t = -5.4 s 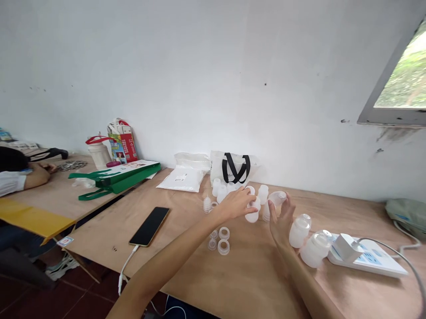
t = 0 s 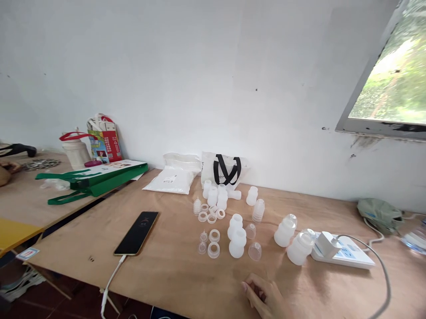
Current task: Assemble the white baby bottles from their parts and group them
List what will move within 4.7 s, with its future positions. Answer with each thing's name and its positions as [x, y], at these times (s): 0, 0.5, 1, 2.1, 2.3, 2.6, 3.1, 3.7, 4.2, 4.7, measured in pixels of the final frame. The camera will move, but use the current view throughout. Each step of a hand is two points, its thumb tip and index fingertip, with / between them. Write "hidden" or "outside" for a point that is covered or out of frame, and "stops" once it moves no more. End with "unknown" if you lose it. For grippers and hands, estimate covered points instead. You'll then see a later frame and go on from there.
clear silicone nipple: [202, 247] [202, 247] [202, 247] [202, 249] [202, 249] [202, 241] [203, 248] [203, 250] [203, 257] [207, 251]
right hand: [242, 282]/[248, 301] [243, 282]/[250, 300] [247, 264]/[247, 271] [221, 263]/[215, 255] [221, 263]/[216, 257] [223, 258]/[216, 258] [222, 260]/[214, 258] [224, 261]/[214, 256] [223, 259]/[214, 256] [219, 253]/[214, 252]

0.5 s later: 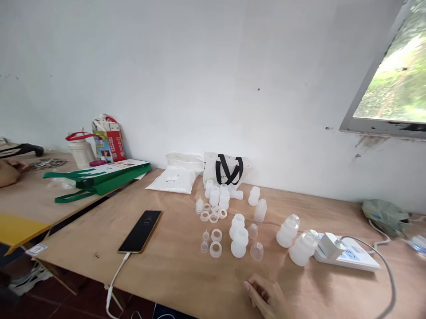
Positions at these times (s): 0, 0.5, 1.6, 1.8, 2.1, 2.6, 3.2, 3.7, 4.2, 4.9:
white screw ring: [216, 249] [216, 249] [216, 249] [218, 251] [217, 252] [217, 251] [218, 250] [219, 251] [218, 243] [217, 239]
clear silicone nipple: [204, 246] [204, 246] [205, 248] [204, 248] [205, 240] [205, 247] [205, 249] [205, 256] [209, 250] [214, 241]
right hand: [245, 281]/[252, 300] [249, 264]/[249, 271] [223, 262]/[217, 254] [223, 262]/[218, 257] [225, 257]/[218, 258] [223, 260]/[216, 257] [226, 260]/[216, 255] [224, 259]/[216, 255] [221, 253]/[216, 251] [223, 246]/[219, 234]

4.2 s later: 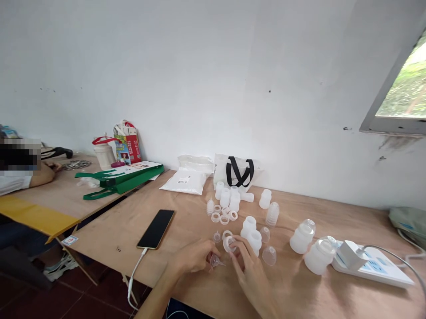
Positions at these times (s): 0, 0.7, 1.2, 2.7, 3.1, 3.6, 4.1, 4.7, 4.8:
white screw ring: [230, 244] [229, 239] [232, 242] [243, 250] [244, 251] [245, 254] [241, 250] stops
clear silicone nipple: [221, 250] [226, 241] [229, 241] [241, 251] [242, 251] [243, 254] [240, 250] [238, 255] [239, 255]
right hand: [233, 253]/[228, 251] [236, 246]/[231, 235] [241, 247]/[230, 235] [240, 249]/[239, 250] [240, 248]/[240, 249] [242, 251]/[244, 254] [239, 248]/[241, 253] [237, 245]/[235, 246] [238, 245]/[235, 249]

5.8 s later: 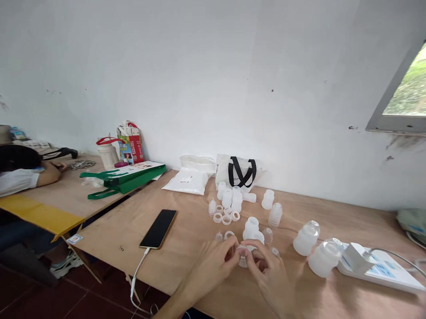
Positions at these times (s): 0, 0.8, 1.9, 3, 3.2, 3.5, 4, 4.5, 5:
white baby bottle body: [258, 237] [258, 237] [255, 247] [243, 252] [241, 252] [238, 258] [238, 253] [237, 258] [238, 252]
white screw ring: [243, 255] [247, 252] [268, 238] [261, 251] [260, 253] [258, 257] [257, 254] [256, 257] [256, 253]
clear silicone nipple: [243, 259] [248, 256] [271, 238] [266, 252] [265, 252] [264, 256] [263, 253] [262, 256] [262, 252]
left hand: [241, 250]/[235, 260] [244, 251]/[233, 263] [253, 261]/[251, 235] [250, 270]/[245, 243] [248, 268]/[244, 244] [244, 258]/[245, 259] [248, 266]/[245, 247] [246, 264]/[245, 254] [248, 264]/[244, 246]
right hand: [243, 251]/[239, 247] [255, 245]/[242, 241] [273, 235]/[268, 235] [271, 249]/[265, 248] [272, 252]/[265, 248] [274, 256]/[265, 255] [264, 256]/[258, 247] [266, 262]/[261, 261] [265, 247]/[263, 258]

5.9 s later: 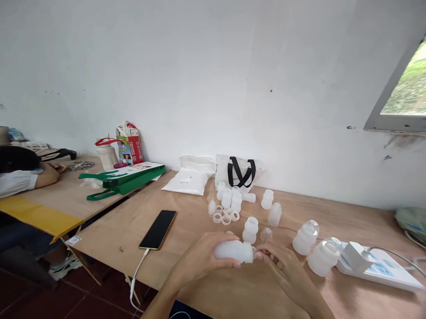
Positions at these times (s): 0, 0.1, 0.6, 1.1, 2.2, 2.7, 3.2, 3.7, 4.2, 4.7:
white baby bottle body: [234, 253] [233, 252] [233, 253] [226, 233] [235, 243] [241, 251] [248, 245] [290, 267] [306, 257] [315, 256]
clear dome bottle cap: [272, 259] [272, 259] [272, 259] [272, 259] [264, 244] [275, 253] [273, 238] [306, 249] [321, 245] [328, 243]
white screw ring: [250, 253] [250, 253] [250, 255] [241, 230] [256, 244] [266, 252] [266, 240] [301, 255] [316, 249] [323, 247]
clear silicone nipple: [255, 253] [255, 253] [257, 255] [248, 226] [263, 244] [274, 253] [272, 238] hidden hidden hidden
capped white baby bottle: [325, 257] [325, 257] [325, 257] [325, 257] [325, 257] [325, 257] [325, 257] [325, 257] [326, 264] [335, 265]
left hand: [243, 270]/[240, 241] [243, 269]/[239, 240] [244, 271]/[242, 243] [235, 241]/[231, 223] [244, 254]/[236, 237] [251, 262]/[239, 244] [253, 257]/[245, 237] [263, 301]/[265, 274] [263, 302]/[266, 280] [262, 301]/[266, 280]
right hand: [259, 252]/[256, 262] [258, 252]/[256, 262] [257, 257]/[254, 258] [274, 243]/[270, 242] [267, 249]/[261, 238] [272, 257]/[270, 247] [276, 243]/[267, 228] [300, 250]/[300, 246] [315, 241]/[317, 240] [318, 240]/[319, 236]

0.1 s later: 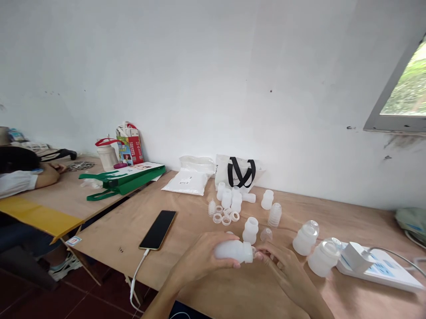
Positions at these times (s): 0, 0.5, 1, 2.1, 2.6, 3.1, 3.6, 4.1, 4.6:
white baby bottle body: [233, 253] [233, 253] [226, 233] [235, 243] [241, 252] [248, 245] [290, 267] [306, 258] [315, 256]
clear dome bottle cap: [272, 260] [272, 260] [272, 260] [264, 244] [275, 253] [273, 238] [306, 249] [321, 246] [328, 243]
white screw ring: [250, 253] [250, 255] [241, 230] [256, 244] [266, 252] [266, 240] [301, 255] [315, 249] [323, 247]
clear silicone nipple: [255, 253] [257, 255] [248, 226] [263, 244] [274, 253] [272, 239] hidden hidden hidden
capped white baby bottle: [325, 257] [325, 257] [325, 257] [325, 257] [325, 257] [325, 257] [325, 257] [326, 265] [334, 265]
left hand: [243, 269]/[239, 240] [244, 271]/[242, 243] [235, 242]/[231, 223] [243, 254]/[236, 237] [251, 263]/[239, 244] [253, 257]/[245, 238] [263, 302]/[265, 274] [263, 303]/[266, 280] [262, 302]/[266, 280]
right hand: [258, 252]/[256, 262] [257, 257]/[254, 259] [274, 243]/[270, 242] [267, 250]/[261, 239] [272, 257]/[270, 248] [276, 243]/[267, 228] [299, 250]/[299, 246] [315, 241]/[317, 240] [318, 240]/[319, 236]

